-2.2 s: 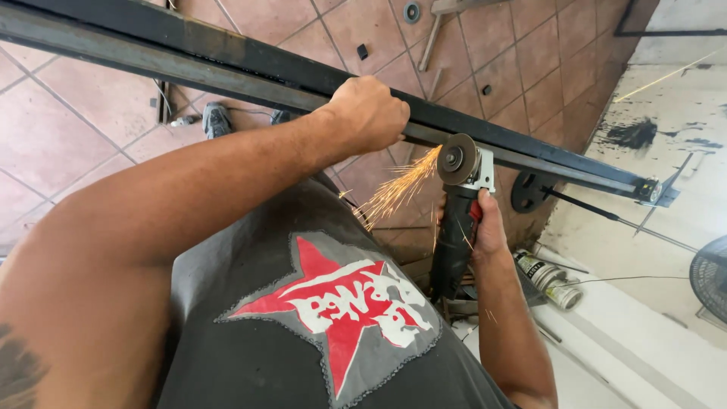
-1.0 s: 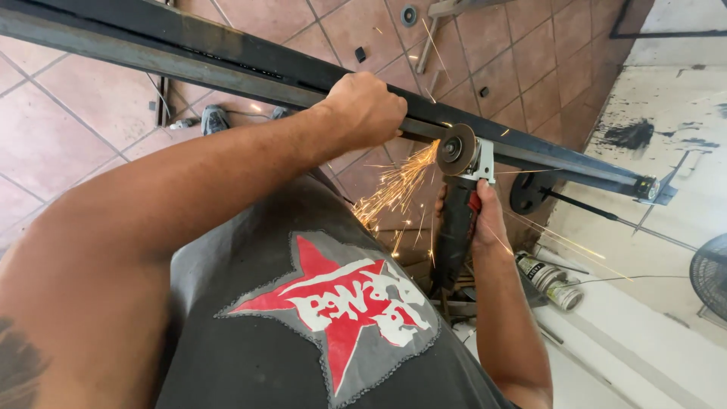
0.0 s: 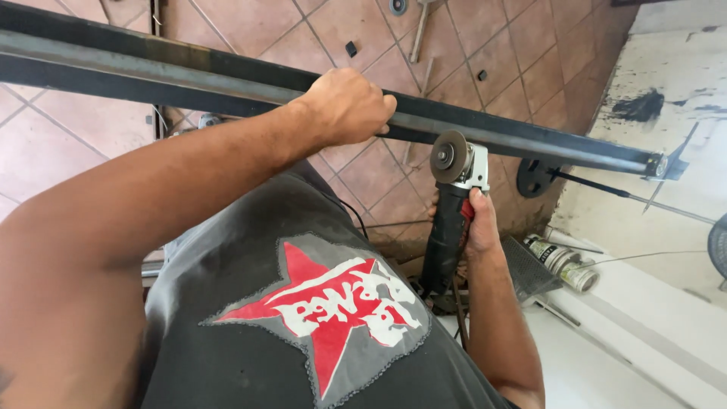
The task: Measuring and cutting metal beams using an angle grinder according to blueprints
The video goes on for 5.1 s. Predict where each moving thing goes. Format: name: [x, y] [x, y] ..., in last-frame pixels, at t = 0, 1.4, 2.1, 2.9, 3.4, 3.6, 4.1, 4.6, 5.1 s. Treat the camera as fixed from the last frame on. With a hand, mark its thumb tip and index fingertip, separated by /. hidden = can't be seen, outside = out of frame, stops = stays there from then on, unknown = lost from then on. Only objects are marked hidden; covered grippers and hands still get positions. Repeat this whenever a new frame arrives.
left hand: [387, 128]/[374, 110] [393, 131]/[366, 124] [390, 130]/[367, 128] [388, 132]/[366, 129] [386, 126]/[370, 108] [385, 129]/[376, 107] [384, 125]/[382, 113] stops

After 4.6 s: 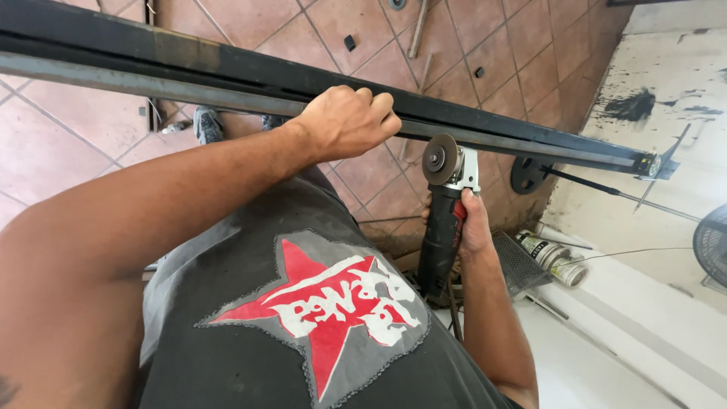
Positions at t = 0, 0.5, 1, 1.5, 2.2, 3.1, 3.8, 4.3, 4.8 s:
right hand: [465, 188]/[442, 193] [463, 185]/[439, 193] [462, 183]/[440, 190] [464, 181]/[446, 181] [466, 182]/[441, 188] [464, 176]/[443, 179] [466, 182]/[444, 187] [466, 176]/[440, 182] [464, 171]/[441, 179]

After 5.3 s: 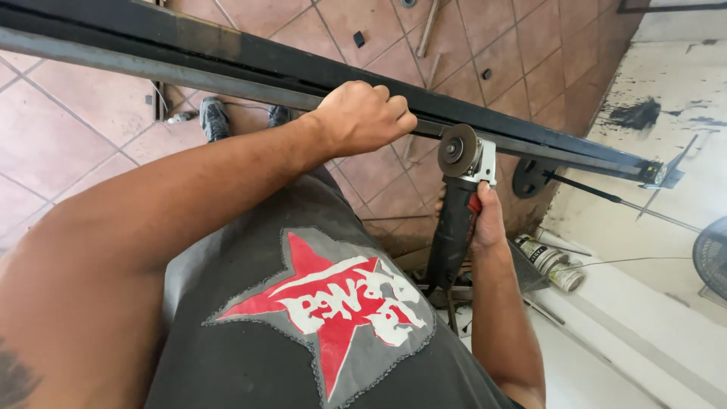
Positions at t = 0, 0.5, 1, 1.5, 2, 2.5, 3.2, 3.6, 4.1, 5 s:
right hand: [482, 181]/[454, 185] [475, 176]/[450, 183] [473, 168]/[454, 176] [480, 175]/[451, 183] [478, 183]/[449, 188] [475, 176]/[451, 182] [478, 163]/[456, 169] [470, 179]/[445, 193] [472, 186]/[440, 187] [474, 160]/[456, 173]

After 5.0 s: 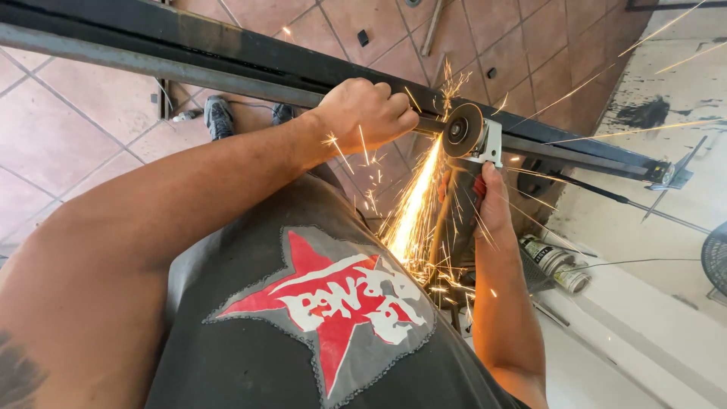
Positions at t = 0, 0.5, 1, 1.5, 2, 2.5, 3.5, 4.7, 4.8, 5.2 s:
left hand: [397, 118]/[400, 114] [397, 118]/[401, 115] [390, 115]/[397, 113] [390, 118]/[398, 115] [401, 113]/[402, 112] [398, 116]/[397, 112] [410, 113]/[399, 114] [335, 92]/[340, 79] [351, 90]/[345, 82] [377, 79]/[367, 72]
right hand: [478, 159]/[459, 171] [475, 173]/[453, 183] [478, 181]/[447, 184] [478, 176]/[444, 180] [482, 169]/[459, 179] [527, 216]/[483, 196] [484, 224]/[441, 208] [456, 256]/[421, 234] [460, 258]/[429, 236] [481, 239]/[446, 223]

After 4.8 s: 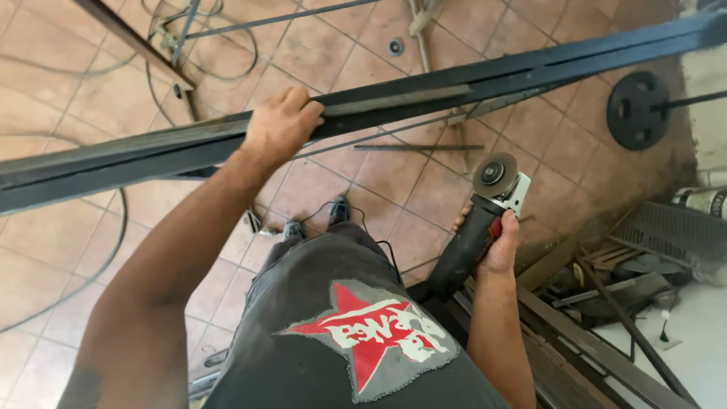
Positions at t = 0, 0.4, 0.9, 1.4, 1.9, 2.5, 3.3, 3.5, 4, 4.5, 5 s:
left hand: [324, 116]/[314, 112] [341, 99]/[330, 98] [382, 91]/[376, 87] [390, 91]/[384, 90] [396, 88]/[387, 85] [394, 90]/[387, 87] [396, 95]/[387, 87] [396, 95]/[388, 88] [417, 101]/[414, 101] stops
right hand: [512, 212]/[471, 207] [522, 182]/[479, 187] [500, 124]/[476, 139] [490, 102]/[483, 116] [484, 97]/[467, 118] [483, 98]/[467, 120] [481, 100]/[469, 118] [476, 99]/[469, 114] [515, 107]/[493, 129] [508, 124]/[497, 139] [504, 124]/[491, 135]

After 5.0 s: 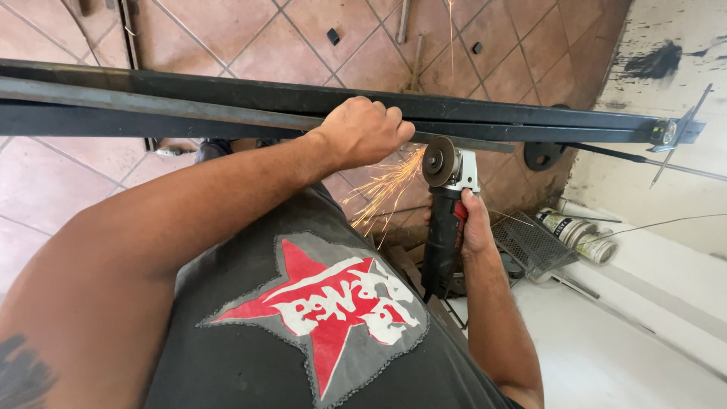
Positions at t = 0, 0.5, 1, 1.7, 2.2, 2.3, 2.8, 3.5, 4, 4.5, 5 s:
right hand: [463, 190]/[448, 190] [467, 192]/[444, 194] [461, 191]/[448, 189] [462, 183]/[452, 182] [458, 184]/[444, 182] [457, 184]/[444, 184] [455, 174]/[444, 184] [457, 180]/[442, 186] [462, 178]/[440, 181] [461, 174]/[439, 178] [453, 182]/[439, 189]

